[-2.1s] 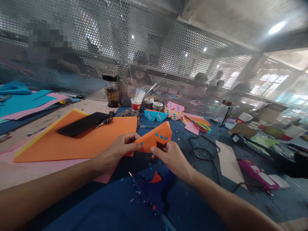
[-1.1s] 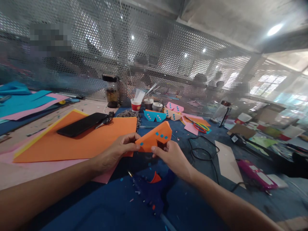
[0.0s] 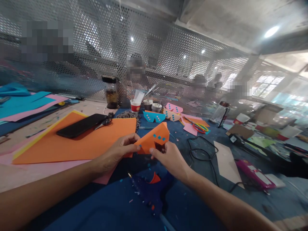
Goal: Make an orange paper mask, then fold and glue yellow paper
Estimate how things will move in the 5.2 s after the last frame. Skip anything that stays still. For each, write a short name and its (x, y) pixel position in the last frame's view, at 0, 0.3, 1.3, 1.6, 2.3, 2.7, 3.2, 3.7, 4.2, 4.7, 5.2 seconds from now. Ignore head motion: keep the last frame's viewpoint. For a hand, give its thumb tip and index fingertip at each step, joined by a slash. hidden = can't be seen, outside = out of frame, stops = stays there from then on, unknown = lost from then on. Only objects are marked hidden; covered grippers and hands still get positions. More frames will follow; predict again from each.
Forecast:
orange paper mask with blue dots: (153, 139) (152, 139) (155, 137) (157, 134) (157, 134) (154, 136) (153, 137) (152, 138) (152, 138) (153, 137) (155, 135)
left hand: (143, 148)/(138, 147) (143, 148)/(138, 147) (141, 145)/(142, 144) (142, 143)/(142, 138) (141, 140)/(141, 140) (142, 147)/(139, 145) (141, 148)/(139, 147) (141, 148)/(139, 148) (141, 148)/(138, 148) (141, 147)/(141, 146) (141, 146)/(141, 145)
right hand: (150, 149)/(151, 151) (150, 150)/(150, 151) (152, 146)/(153, 146) (155, 143)/(154, 142) (154, 144)/(152, 143) (152, 146)/(150, 142) (150, 148)/(149, 145) (150, 148)/(149, 146) (150, 148)/(148, 146) (149, 147)/(149, 145) (152, 144)/(151, 142)

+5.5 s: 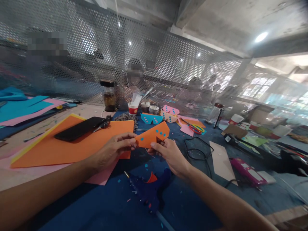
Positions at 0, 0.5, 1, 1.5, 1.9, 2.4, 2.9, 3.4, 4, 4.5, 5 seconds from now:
orange paper mask with blue dots: (153, 135) (146, 131) (145, 132) (145, 133) (148, 136) stops
blue hot glue gun: (146, 191) (146, 191) (147, 190) (155, 167) (161, 156) (157, 157) stops
left hand: (137, 141)/(138, 140) (132, 134)/(130, 136) (132, 134)/(130, 136) (131, 134)/(129, 137) (133, 136)/(131, 139) (135, 138)/(132, 141) stops
right hand: (150, 143)/(149, 143) (155, 152)/(151, 150) (170, 189)/(147, 179) (164, 173)/(153, 160) (156, 163)/(158, 159) (154, 165)/(160, 164) (153, 165)/(159, 163) (154, 165)/(159, 163) stops

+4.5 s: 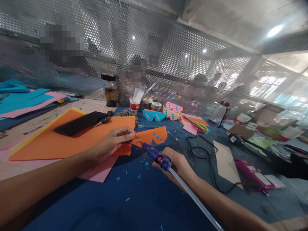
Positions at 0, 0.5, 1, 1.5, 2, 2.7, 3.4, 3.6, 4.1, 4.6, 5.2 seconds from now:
blue hot glue gun: (157, 157) (157, 156) (157, 156) (163, 152) (168, 148) (167, 161) (167, 161) (167, 161) (170, 151) (159, 161) (158, 161)
small blue paper dot: hidden hidden hidden hidden hidden (147, 165) (147, 165) (147, 164) (143, 148) (139, 143) (140, 142)
right hand: (155, 164)/(162, 165) (156, 163)/(162, 164) (156, 163)/(162, 163) (156, 160)/(161, 159) (164, 161)/(162, 159) (169, 175)/(168, 169) unknown

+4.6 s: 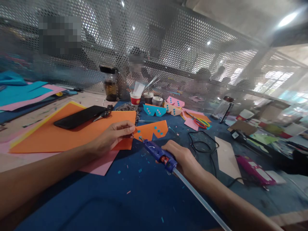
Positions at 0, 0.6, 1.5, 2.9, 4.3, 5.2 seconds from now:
right hand: (162, 162)/(161, 157) (171, 161)/(161, 155) (166, 159)/(161, 155) stops

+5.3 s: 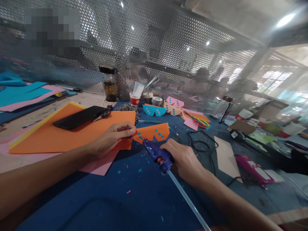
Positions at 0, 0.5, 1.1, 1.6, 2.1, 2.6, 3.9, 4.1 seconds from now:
right hand: (166, 157)/(160, 154) (167, 158)/(160, 155) (165, 158)/(162, 153) (164, 159)/(163, 156) (166, 159)/(164, 157) stops

